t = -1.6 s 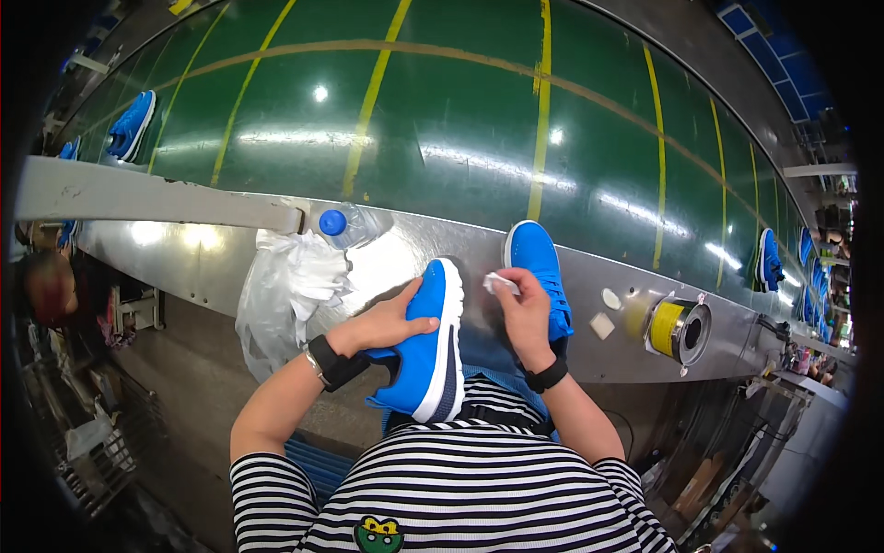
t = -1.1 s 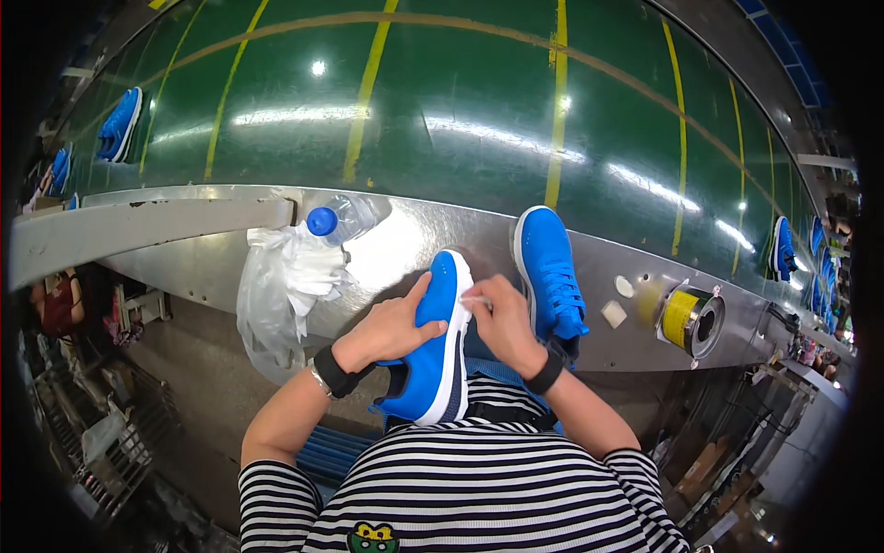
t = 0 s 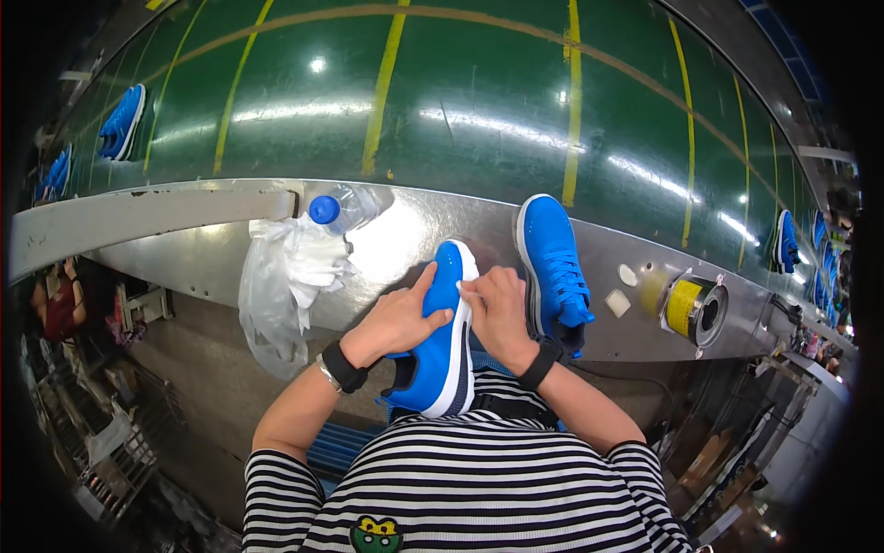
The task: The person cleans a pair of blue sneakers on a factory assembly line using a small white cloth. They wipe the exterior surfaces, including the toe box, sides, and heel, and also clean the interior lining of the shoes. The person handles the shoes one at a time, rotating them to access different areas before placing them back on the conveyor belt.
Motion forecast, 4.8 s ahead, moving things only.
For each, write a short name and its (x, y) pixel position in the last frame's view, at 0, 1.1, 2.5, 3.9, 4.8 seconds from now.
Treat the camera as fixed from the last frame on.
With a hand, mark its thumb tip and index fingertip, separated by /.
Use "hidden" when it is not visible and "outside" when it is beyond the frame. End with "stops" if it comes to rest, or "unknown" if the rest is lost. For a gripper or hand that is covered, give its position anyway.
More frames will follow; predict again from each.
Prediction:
blue sneaker with white sole: (441, 336) (444, 335) (441, 293) (459, 263) (482, 263)
small white cloth: (463, 288) (477, 270) (520, 297) (642, 309) (642, 309)
left hand: (447, 314)/(428, 262) (449, 316)/(429, 265) (436, 276)/(409, 220) (445, 297)/(435, 259) (461, 292)/(465, 274)
right hand: (467, 295)/(467, 291) (476, 276)/(475, 276) (524, 294)/(524, 290) (559, 306)/(571, 270) (572, 311)/(568, 294)

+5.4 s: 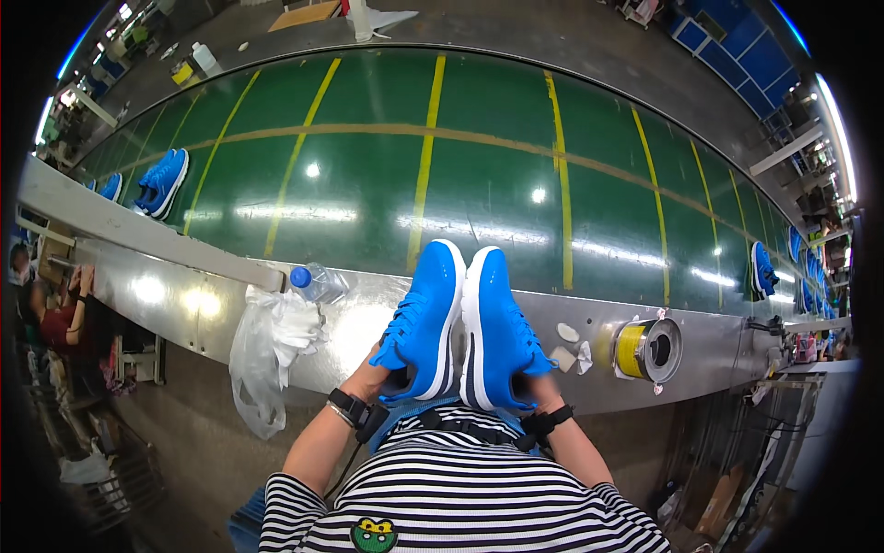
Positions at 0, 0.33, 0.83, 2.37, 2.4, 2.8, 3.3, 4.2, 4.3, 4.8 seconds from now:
blue sneaker with white sole: (497, 329) (497, 329) (477, 318) (489, 348) (489, 348) (492, 345) (493, 343) (496, 339) stops
small white cloth: (584, 358) (584, 358) (584, 358) (533, 317) (528, 314) (521, 300) (517, 294) (490, 274) (488, 274) (502, 277)
left hand: (404, 341)/(412, 328) (409, 358)/(392, 311) (421, 372)/(394, 320) (492, 352)/(460, 305) (493, 352)/(459, 306) (499, 358)/(466, 307) stops
right hand: (518, 355)/(507, 343) (517, 356)/(519, 329) (483, 372)/(510, 326) (533, 329)/(533, 322) (526, 324)/(525, 318) (518, 312)/(519, 311) (514, 303)/(513, 302) (486, 280)/(484, 280) (486, 281)/(484, 281) (503, 284)/(500, 285)

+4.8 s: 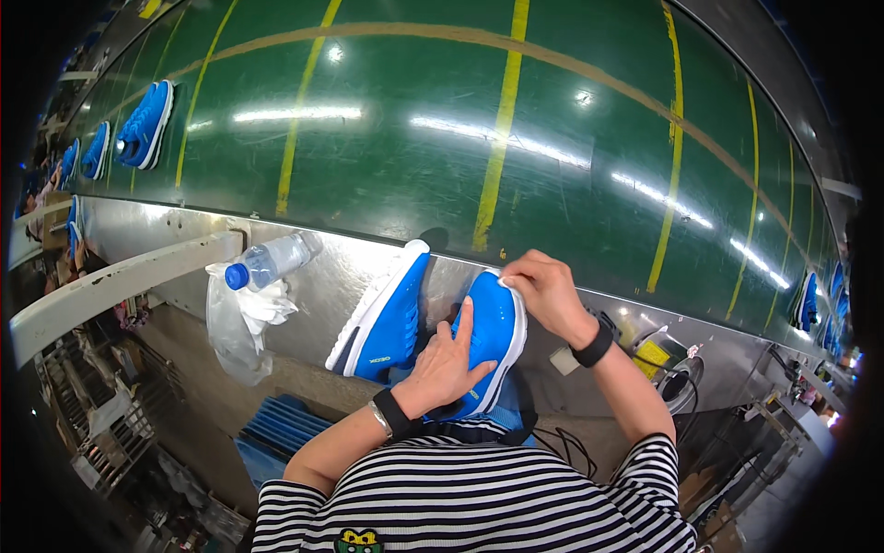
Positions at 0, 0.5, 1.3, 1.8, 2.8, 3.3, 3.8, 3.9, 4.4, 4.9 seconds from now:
small white cloth: (507, 279) (509, 273) (519, 279) (518, 279) (512, 273) (510, 271) (504, 272) (497, 268) (511, 276) (521, 324)
right hand: (511, 273)/(508, 272) (507, 276)/(511, 272) (511, 277)/(513, 275) (511, 277)/(512, 275) (512, 276)/(512, 271) (512, 275)/(511, 270) (508, 273)/(504, 271) (501, 266)/(497, 264) (514, 277)/(511, 274) (525, 331)/(521, 325)

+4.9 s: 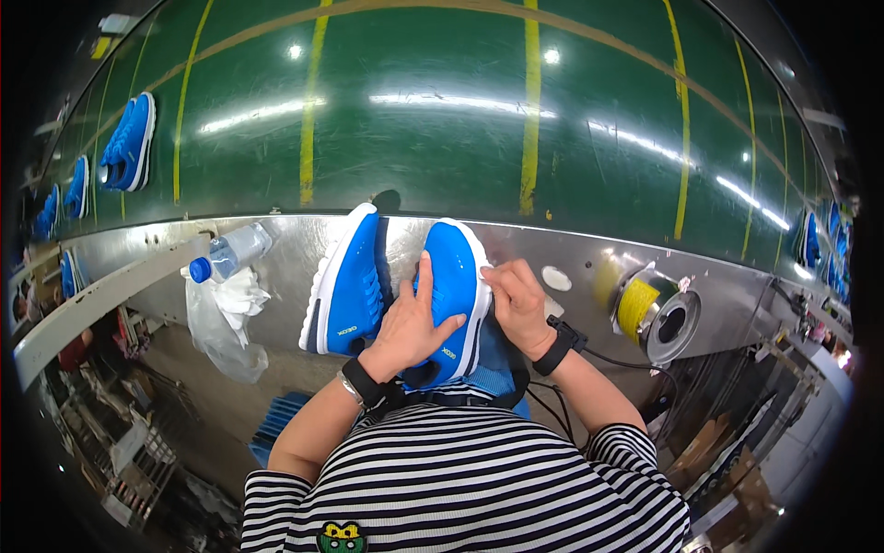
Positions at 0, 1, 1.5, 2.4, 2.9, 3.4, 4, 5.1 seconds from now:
blue sneaker with white sole: (345, 286) (345, 286) (350, 292) (376, 250) (383, 241) (392, 247) (399, 262) (455, 178)
blue sneaker with white sole: (452, 300) (468, 295) (484, 292) (466, 271) (472, 267) (470, 261) (472, 277) (530, 195)
small white cloth: (485, 272) (579, 321) (578, 304) (578, 304) (578, 304) (578, 304) (578, 304) hidden
left hand: (458, 320)/(419, 254) (477, 307)/(437, 238) (335, 315)/(307, 277) (337, 238)/(383, 239) (331, 244)/(378, 229) (347, 257)/(384, 245) (397, 333)/(379, 259) (442, 230)/(442, 183)
right hand: (494, 280)/(487, 274) (583, 315)/(586, 307) (501, 357)/(512, 317) (503, 270)/(466, 253) (503, 269)/(470, 252) (484, 299)/(472, 275) (455, 329)/(477, 284) (528, 238)/(555, 200)

